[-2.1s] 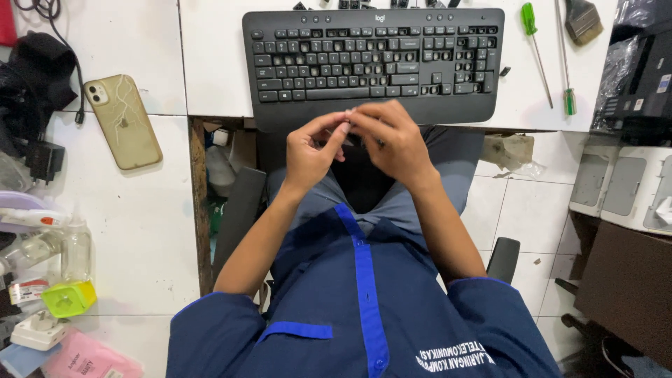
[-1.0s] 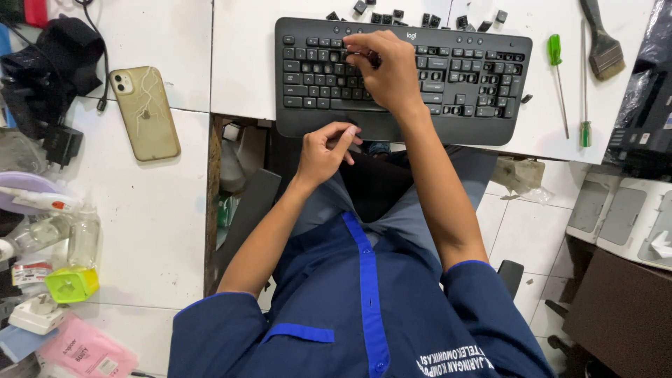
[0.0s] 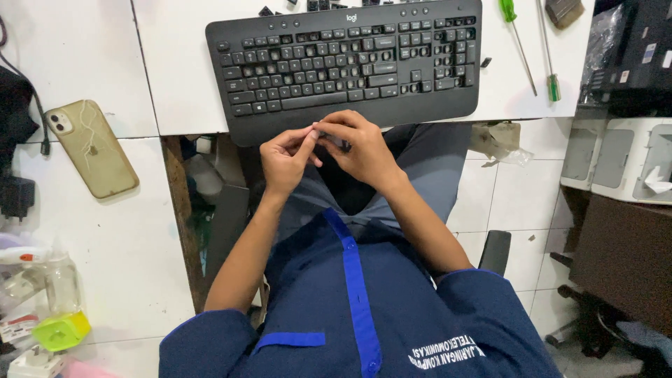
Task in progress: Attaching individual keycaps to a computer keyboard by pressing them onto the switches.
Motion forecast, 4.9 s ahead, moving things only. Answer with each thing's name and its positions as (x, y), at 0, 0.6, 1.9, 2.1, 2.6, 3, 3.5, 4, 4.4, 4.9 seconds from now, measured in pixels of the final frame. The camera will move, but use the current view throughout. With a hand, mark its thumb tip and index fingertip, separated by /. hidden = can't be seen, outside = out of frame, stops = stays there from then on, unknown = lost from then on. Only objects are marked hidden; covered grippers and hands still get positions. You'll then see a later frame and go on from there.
black keycap: (318, 132) (330, 135) (319, 131) (319, 131) (453, 71) (466, 61) (451, 60) (450, 58) hidden hidden
right hand: (322, 141)/(315, 127) (329, 144)/(327, 127) (324, 140)/(318, 128) (325, 139)/(318, 128) (443, 75)/(448, 62) (463, 66)/(463, 53) (454, 62)/(446, 52) (453, 58)/(449, 56) (487, 37)/(487, 30) outside

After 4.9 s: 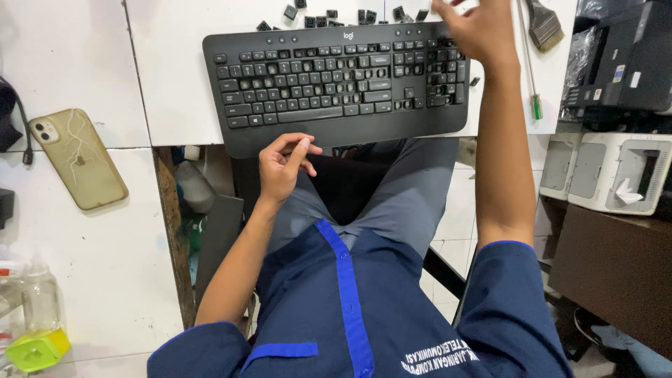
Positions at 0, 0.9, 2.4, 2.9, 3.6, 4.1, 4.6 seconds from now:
black keycap: (422, 15) hidden (432, 8) (452, 78) (449, 78) (450, 80) (444, 70)
right hand: (428, 5)/outside (399, 10)/(396, 13) (418, 12)/(416, 6) (460, 83)/(449, 75) (455, 77)/(447, 76) (452, 82)/(450, 78) (456, 86)/(442, 70)

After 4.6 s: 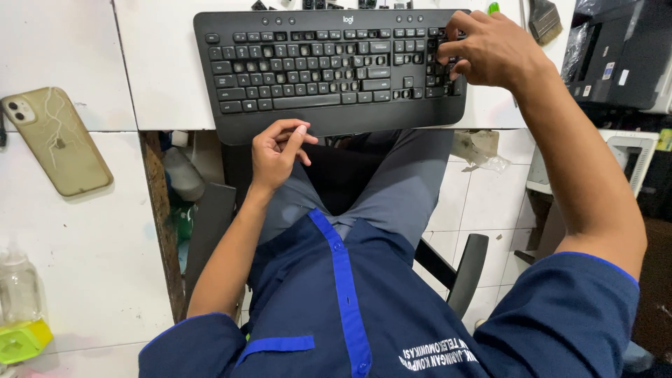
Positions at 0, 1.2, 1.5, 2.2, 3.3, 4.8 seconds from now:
right hand: (453, 75)/(440, 58) (461, 67)/(450, 65) (454, 66)/(451, 63) (456, 68)/(457, 68) (457, 80)/(454, 71) outside

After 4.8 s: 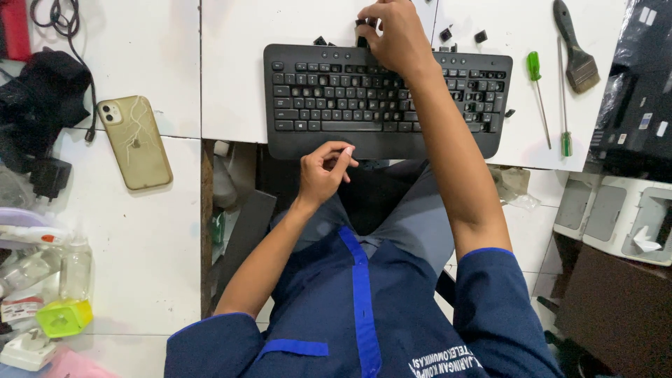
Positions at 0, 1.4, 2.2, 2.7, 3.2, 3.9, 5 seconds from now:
black keycap: hidden outside (434, 125) (363, 154) (354, 150) (327, 95) (331, 89)
left hand: (350, 153)/(353, 151) (350, 152)/(353, 149) (349, 152)/(353, 149) (351, 158)/(356, 150) (347, 149)/(350, 142) (322, 138)/(334, 143) (321, 136)/(332, 149)
right hand: (359, 26)/(359, 19) outside (446, 129)/(437, 109) (354, 161)/(361, 146) (352, 156)/(352, 144) (329, 104)/(325, 98) (327, 127)/(337, 94)

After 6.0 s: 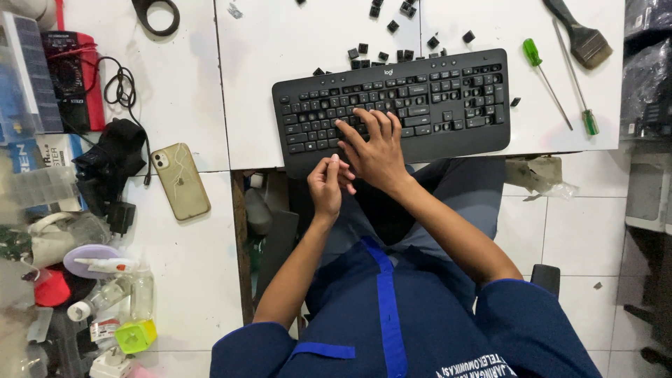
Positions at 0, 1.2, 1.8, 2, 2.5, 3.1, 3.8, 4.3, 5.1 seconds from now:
black keycap: (363, 48) (363, 47) (367, 43) (361, 120) (359, 170) (356, 173) (359, 172) stops
left hand: (335, 156)/(347, 167) (338, 159)/(350, 169) (338, 159)/(348, 165) (346, 163)/(347, 147) (355, 174)/(358, 161) stops
right hand: (341, 141)/(337, 120) (372, 50)/(363, 44) (368, 51)/(371, 41) (361, 127)/(366, 116) (358, 173)/(361, 165) (358, 181)/(356, 165) (357, 178)/(362, 165) (359, 178)/(358, 161) (364, 174)/(363, 159)

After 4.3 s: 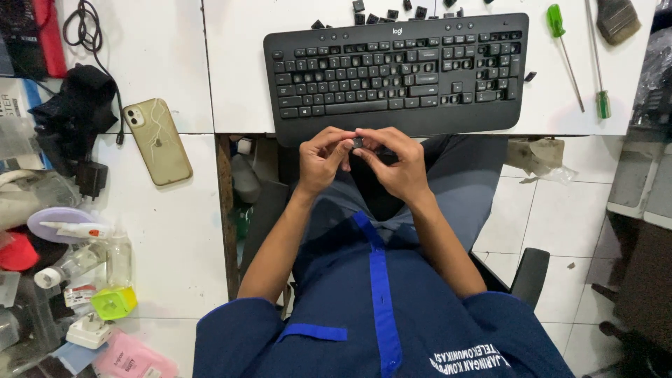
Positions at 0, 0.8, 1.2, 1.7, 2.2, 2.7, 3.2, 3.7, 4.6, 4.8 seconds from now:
black keycap: (358, 142) (359, 138) (359, 139) (362, 124) (425, 48) (436, 59) (435, 69) (420, 70) stops
right hand: (357, 150)/(357, 131) (363, 146)/(363, 129) (362, 147)/(361, 127) (366, 130)/(360, 114) (421, 54)/(422, 38) (433, 66)/(435, 51) (432, 75)/(434, 60) (423, 75)/(417, 63) (422, 72)/(418, 69) (423, 70)/(420, 73)

